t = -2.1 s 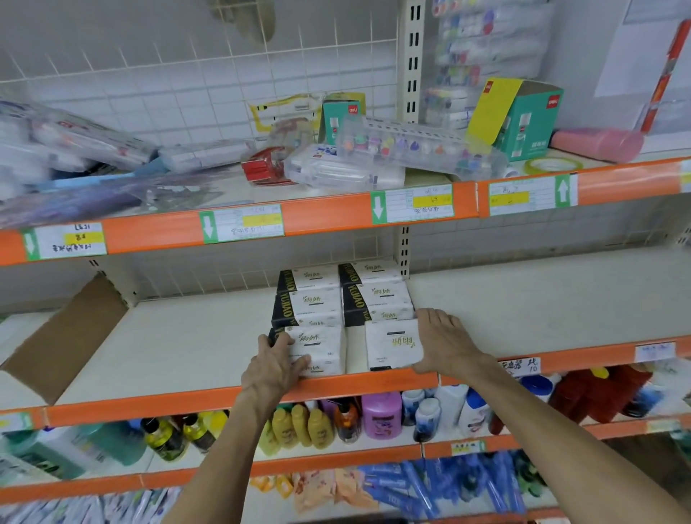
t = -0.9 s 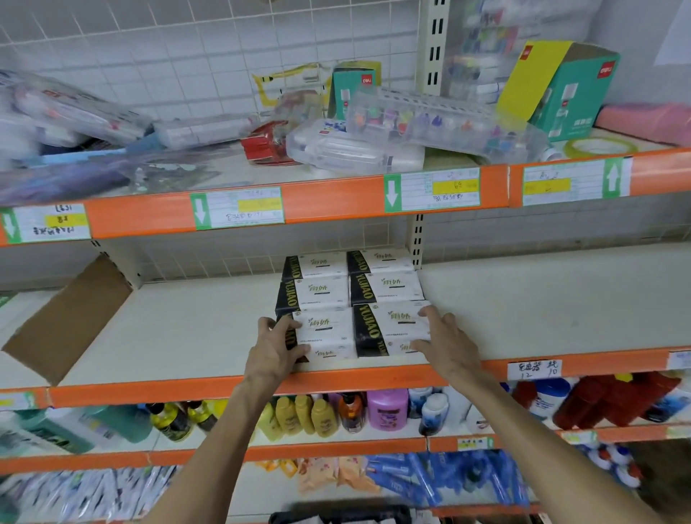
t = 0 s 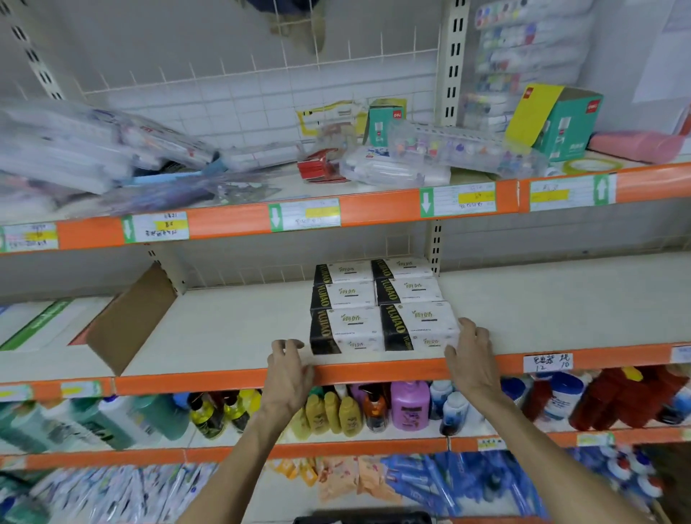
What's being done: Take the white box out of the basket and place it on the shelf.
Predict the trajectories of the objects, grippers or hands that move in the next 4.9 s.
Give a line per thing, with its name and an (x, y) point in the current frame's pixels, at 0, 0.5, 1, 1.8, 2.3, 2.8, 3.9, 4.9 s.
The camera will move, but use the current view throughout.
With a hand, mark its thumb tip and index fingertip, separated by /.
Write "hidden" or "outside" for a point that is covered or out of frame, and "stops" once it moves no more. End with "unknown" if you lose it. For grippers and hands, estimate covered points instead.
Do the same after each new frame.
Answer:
white and black tissue pack: hidden outside outside outside outside (321, 441) (346, 325) (340, 275)
white and black tissue pack: hidden outside outside outside outside (392, 448) (426, 314) (402, 275)
left hand: (309, 366)/(300, 347) (291, 521)/(293, 509) outside outside outside (323, 446)/(304, 463) (348, 349)/(327, 313) (326, 284)/(309, 274)
right hand: (450, 347)/(460, 322) (399, 485)/(406, 461) outside outside outside (407, 458)/(423, 464) (454, 315)/(466, 302) (406, 269)/(428, 260)

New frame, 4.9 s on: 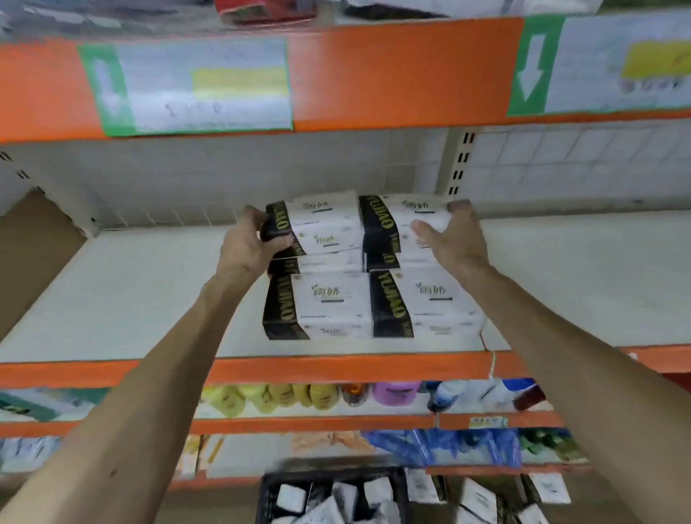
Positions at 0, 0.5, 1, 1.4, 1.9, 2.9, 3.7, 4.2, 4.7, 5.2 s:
white and black tissue pack: (313, 224) (319, 201) stops
white and black tissue pack: (405, 228) (405, 199) stops
white and black tissue pack: hidden hidden hidden outside outside outside outside (315, 337) (311, 279) (399, 365)
white and black tissue pack: hidden hidden hidden hidden outside outside outside (480, 325) (444, 274) (429, 269)
left hand: (291, 238)/(267, 220) (298, 214)/(278, 194) (279, 270)/(253, 248) (260, 435)/(255, 409) outside outside outside/(271, 489) (281, 317)/(270, 342) (277, 293)/(303, 304) (376, 329)/(358, 323)
right hand: (414, 220)/(447, 207) (423, 195)/(448, 189) (447, 286)/(468, 256) (384, 412)/(402, 378) outside outside outside/(461, 497) (548, 310)/(563, 300) (495, 255)/(502, 291) (452, 259)/(478, 261)

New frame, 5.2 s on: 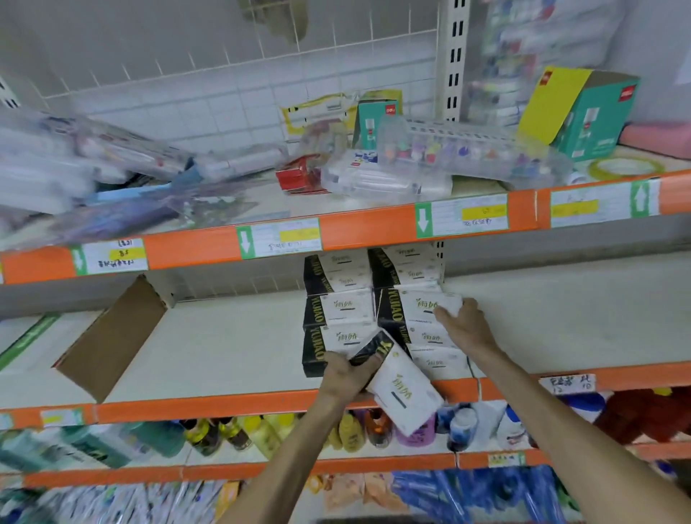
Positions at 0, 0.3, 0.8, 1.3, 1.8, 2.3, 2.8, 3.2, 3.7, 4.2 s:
white and black tissue pack: (397, 382) (356, 347) (325, 316) (340, 297) stops
white and black tissue pack: (420, 316) (421, 315) (419, 310) (411, 290) stops
left hand: (380, 358)/(369, 357) (331, 326)/(332, 342) (324, 327)/(296, 334) (328, 318)/(307, 316) (325, 330)/(295, 321) (324, 507)/(319, 488) outside outside outside outside
right hand: (433, 307)/(456, 307) (438, 309)/(460, 309) (429, 319)/(440, 292) (420, 295)/(427, 271) (424, 301)/(440, 271) (404, 464)/(412, 446) outside outside outside outside

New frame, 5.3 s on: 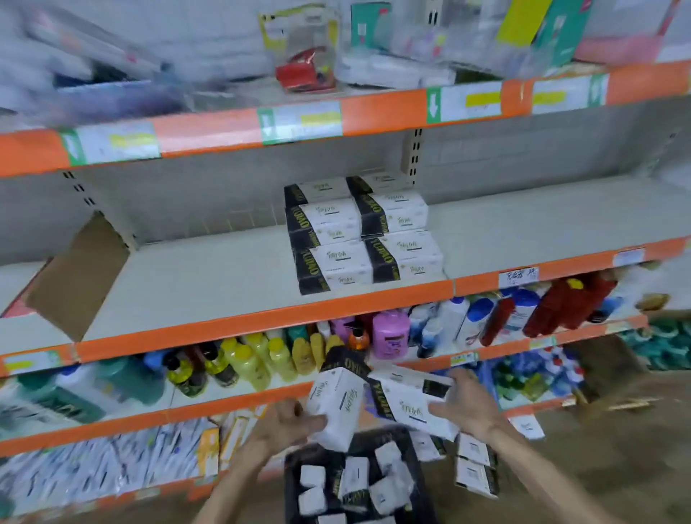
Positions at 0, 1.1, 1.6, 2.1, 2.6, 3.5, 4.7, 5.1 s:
white and black tissue pack: (337, 400) (348, 251) (340, 252) (332, 243) stops
white and black tissue pack: (415, 400) (417, 232) (415, 235) (415, 237) (408, 233) stops
left hand: (329, 424)/(299, 435) (372, 256)/(370, 289) (359, 264)/(357, 274) (343, 263)/(336, 283) (318, 255)/(300, 251) (307, 319)/(299, 317) outside outside/(349, 510)
right hand: (427, 406)/(442, 380) (428, 228)/(434, 238) (431, 227)/(441, 217) (429, 238)/(441, 221) (424, 235)/(439, 222) (481, 276)/(495, 273) (414, 505)/(419, 489) (402, 510)/(396, 486)

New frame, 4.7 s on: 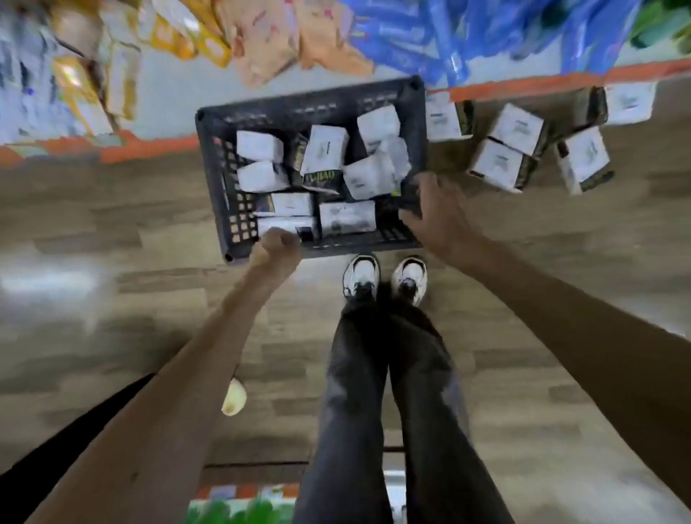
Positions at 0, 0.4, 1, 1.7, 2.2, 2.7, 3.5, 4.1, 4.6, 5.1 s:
white and black tissue pack: (324, 157) (324, 157) (329, 157) (337, 161) (347, 50) hidden hidden hidden hidden hidden
white and black tissue pack: (369, 176) (369, 176) (371, 183) (383, 200) (510, 147) hidden hidden hidden hidden hidden
left hand: (299, 249)/(298, 252) (332, 213)/(307, 195) (328, 183)/(326, 191) (340, 183)/(339, 183) unknown
right hand: (400, 211)/(416, 186) (383, 203)/(380, 173) (367, 195)/(388, 164) (377, 212)/(404, 182) unknown

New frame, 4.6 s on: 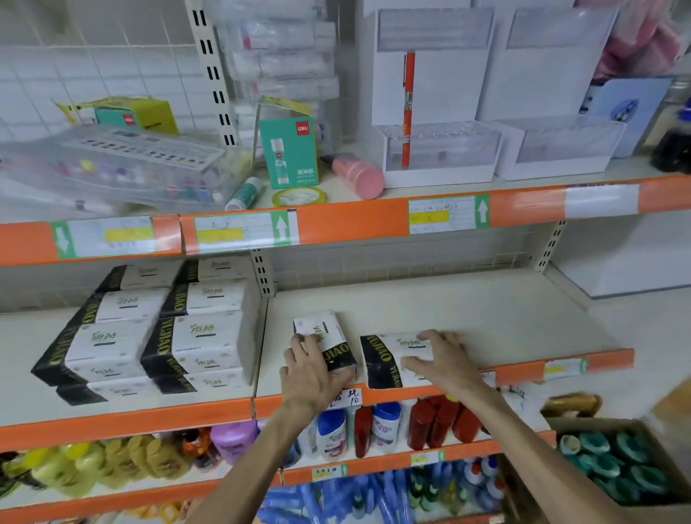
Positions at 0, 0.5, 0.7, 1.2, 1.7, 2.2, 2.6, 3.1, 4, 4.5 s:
white and black tissue pack: (325, 344) (317, 332) (317, 340) (311, 335) (303, 298) (304, 286) (303, 290) (303, 290) hidden hidden
white and black tissue pack: (402, 359) (395, 340) (397, 335) (386, 330) (368, 295) (364, 280) (366, 284) (366, 284) hidden hidden
left hand: (355, 366)/(316, 341) (325, 357)/(311, 334) (283, 358)/(303, 328) (302, 356)/(303, 329) (297, 328)/(300, 293) (300, 318)/(299, 279) (303, 356)/(297, 319) (259, 410)/(263, 363) outside outside
right hand: (402, 360)/(417, 337) (394, 347)/(409, 324) (394, 343)/(410, 322) (387, 338)/(392, 318) (384, 325)/(365, 297) (382, 304)/(359, 279) (372, 333)/(363, 305) (309, 366)/(312, 334) outside outside

